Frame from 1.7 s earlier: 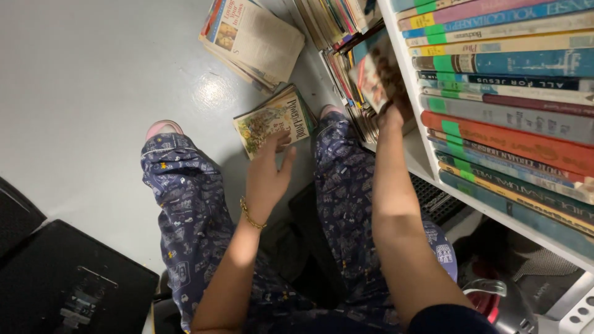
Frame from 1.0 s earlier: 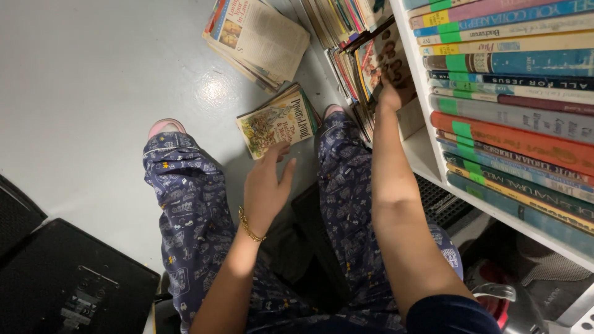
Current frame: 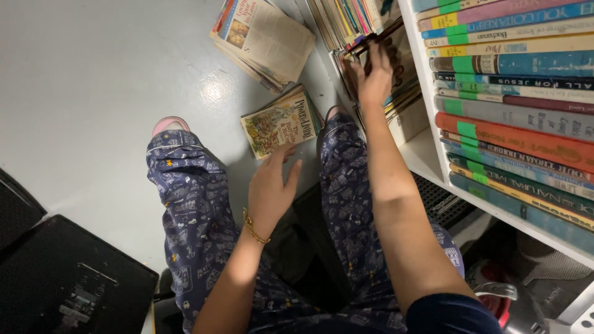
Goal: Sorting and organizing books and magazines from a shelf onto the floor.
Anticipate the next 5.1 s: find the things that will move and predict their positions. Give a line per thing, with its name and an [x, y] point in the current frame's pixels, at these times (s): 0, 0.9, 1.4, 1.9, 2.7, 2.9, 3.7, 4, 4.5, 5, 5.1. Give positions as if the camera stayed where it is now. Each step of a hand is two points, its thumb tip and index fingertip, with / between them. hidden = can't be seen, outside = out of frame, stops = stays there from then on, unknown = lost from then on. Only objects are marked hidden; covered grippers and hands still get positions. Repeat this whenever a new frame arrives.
The Shattered Skeptic magazine: [267, 36] [272, 35] [275, 46] [267, 120] [318, 117] [372, 92] [394, 70] [394, 74] [389, 66] [391, 74] [391, 74]
left hand: [299, 162]/[292, 146] [309, 167]/[302, 147] [296, 156]/[271, 130] [269, 150]/[209, 113] [293, 161]/[281, 123] [293, 160]/[285, 131] [309, 164]/[302, 139] stops
right hand: [355, 64]/[373, 41] [294, 70]/[306, 72] [306, 80]/[307, 77] [338, 123]/[328, 126] [331, 129]/[340, 135] [366, 114]/[369, 114] [413, 78]/[425, 75] [416, 81]/[430, 78] [417, 73]/[426, 71] [393, 88]/[393, 90] [355, 91]/[356, 91]

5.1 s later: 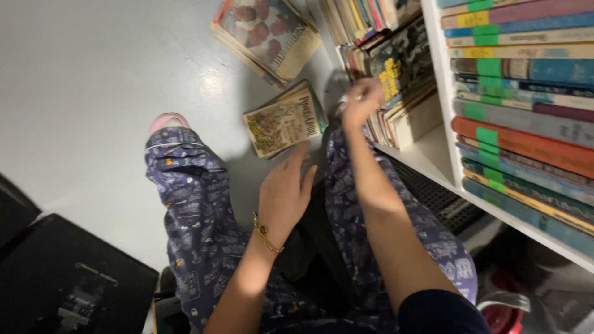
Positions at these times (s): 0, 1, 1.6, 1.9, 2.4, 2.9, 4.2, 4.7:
Son of Sam magazine: [269, 32] [289, 47] [271, 148] [321, 142] [377, 104] [415, 61] [414, 69] [414, 69]
Who Was Jesus Really magazine: hidden [297, 51] [297, 51] [297, 51] [297, 51] [297, 51] [277, 18] [282, 16]
left hand: [312, 167]/[305, 140] [312, 171]/[299, 144] [259, 142]/[263, 131] [287, 156]/[288, 142] [290, 153]/[280, 132] [298, 152]/[290, 134] [311, 165]/[304, 148] [312, 162]/[304, 146]
right hand: [361, 84]/[362, 83] [315, 84]/[319, 76] [300, 165]/[290, 156] [351, 123]/[341, 107] [377, 114]/[383, 114] [435, 69]/[442, 64] [291, 63]/[315, 58] [307, 62]/[315, 63]

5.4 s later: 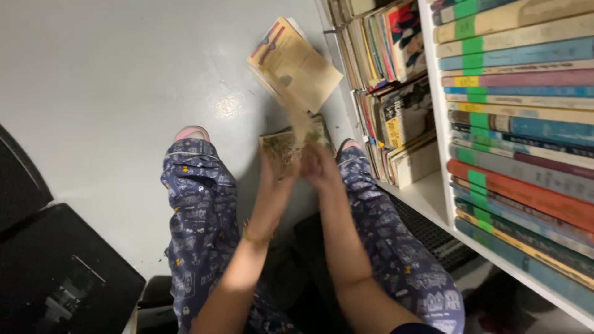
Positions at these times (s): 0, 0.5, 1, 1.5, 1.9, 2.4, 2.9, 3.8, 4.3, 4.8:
Who Was Jesus Really magazine: [295, 100] [279, 122] [346, 124] [401, 119] [427, 111] [416, 108] [416, 107] [420, 111] stops
left hand: [297, 162]/[271, 138] [296, 166]/[290, 138] [309, 157]/[284, 124] [319, 162]/[315, 137] [327, 165]/[325, 146] [330, 167]/[328, 148] [331, 169]/[328, 149] [325, 168]/[322, 148] [345, 138]/[335, 101] [338, 143]/[325, 111]
right hand: [313, 140]/[304, 142] [308, 180]/[310, 128] [350, 142]/[350, 132] [407, 139]/[419, 134] [428, 122]/[438, 122] [427, 118]/[442, 121] [422, 115]/[448, 124] [371, 105]/[382, 99] [303, 83]/[309, 52] [319, 90]/[328, 87]

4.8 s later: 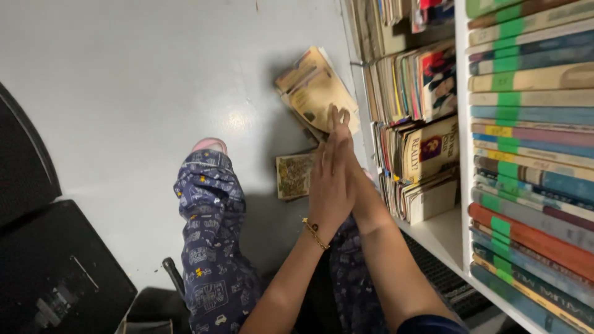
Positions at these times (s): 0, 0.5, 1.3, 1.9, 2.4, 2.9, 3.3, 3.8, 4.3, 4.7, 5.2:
A Seat at the Table magazine: [320, 96] [361, 146] [410, 195] [428, 180] [437, 160] [436, 160] [436, 157] [447, 156] stops
dark magazine with yellow lettering and CULTS on the back: hidden [363, 126] [363, 126] [363, 126] [363, 126] [363, 126] [363, 126] [363, 126] [334, 110] [325, 103] [324, 97]
left hand: [351, 172]/[342, 140] [346, 171]/[319, 141] [352, 194]/[346, 163] [361, 207]/[356, 178] [365, 214]/[365, 196] [363, 214]/[362, 198] [362, 213]/[362, 197] [320, 167]/[320, 159] [329, 147]/[334, 117] [321, 135]/[321, 135] [320, 119]/[324, 103]
right hand: [332, 119]/[341, 117] [363, 149]/[367, 145] [397, 204]/[394, 196] [415, 211]/[415, 208] [427, 179]/[421, 177] [417, 172]/[415, 175] [418, 170]/[415, 177] [335, 281]/[338, 260] [354, 277]/[353, 257] [354, 277]/[351, 254] [347, 261]/[338, 248]

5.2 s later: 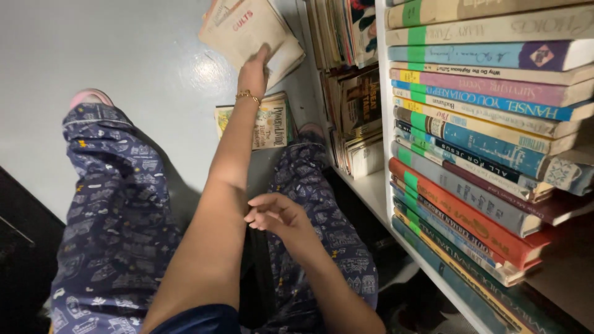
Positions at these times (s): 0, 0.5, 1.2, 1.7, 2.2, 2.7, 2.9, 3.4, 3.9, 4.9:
dark magazine with yellow lettering and CULTS on the back: [249, 37] [253, 39] [261, 127] [335, 138] [397, 102] [398, 96] [398, 92] [395, 99] [395, 99] hidden
cream magazine with a dark figure on the cover: [289, 56] [289, 56] [289, 56] [289, 56] [289, 56] [289, 56] [289, 56] [264, 33] [262, 43] [363, 106]
left hand: [263, 66]/[267, 47] [277, 59]/[275, 50] [242, 163]/[227, 155] [281, 184]/[279, 156] [298, 126]/[298, 111] [282, 149]/[282, 139] [277, 145]/[277, 134] [288, 87]/[288, 68] [254, 90]/[246, 74] [294, 148]/[294, 138]
right hand: [258, 217]/[252, 204] [255, 216]/[252, 202] [306, 160]/[301, 141] [354, 155]/[358, 155] [405, 122]/[412, 122] [398, 108]/[422, 111] [397, 107]/[419, 111] [310, 87]/[315, 78] [274, 87]/[270, 53] [362, 143]/[366, 142]

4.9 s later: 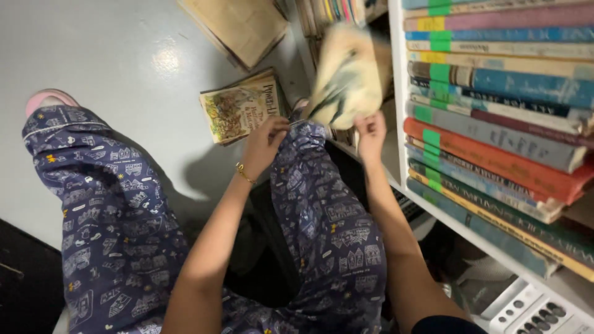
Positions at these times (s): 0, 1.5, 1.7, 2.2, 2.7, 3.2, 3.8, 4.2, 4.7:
cream magazine with a dark figure on the cover: [349, 78] [348, 65] [348, 65] [348, 65] [348, 65] hidden hidden hidden hidden
dark magazine with a smiling man's portrait: [239, 22] [239, 22] [216, 25] [212, 29] [207, 15] [317, 88] [357, 79] [366, 71] [356, 73]
left hand: [286, 134]/[284, 123] [243, 109]/[243, 97] [238, 78]/[238, 55] [238, 75]/[244, 49] [231, 50]/[221, 41] [250, 140]/[245, 126] [234, 168]/[233, 158] [240, 165]/[239, 156] [236, 163]/[235, 155]
right hand: [353, 118]/[357, 116] [339, 179]/[347, 152] [313, 153]/[333, 121] [274, 155]/[285, 126] [289, 128]/[285, 121] [347, 105]/[349, 102] [376, 96]/[381, 95] [375, 86]/[387, 87] [358, 81]/[387, 84]

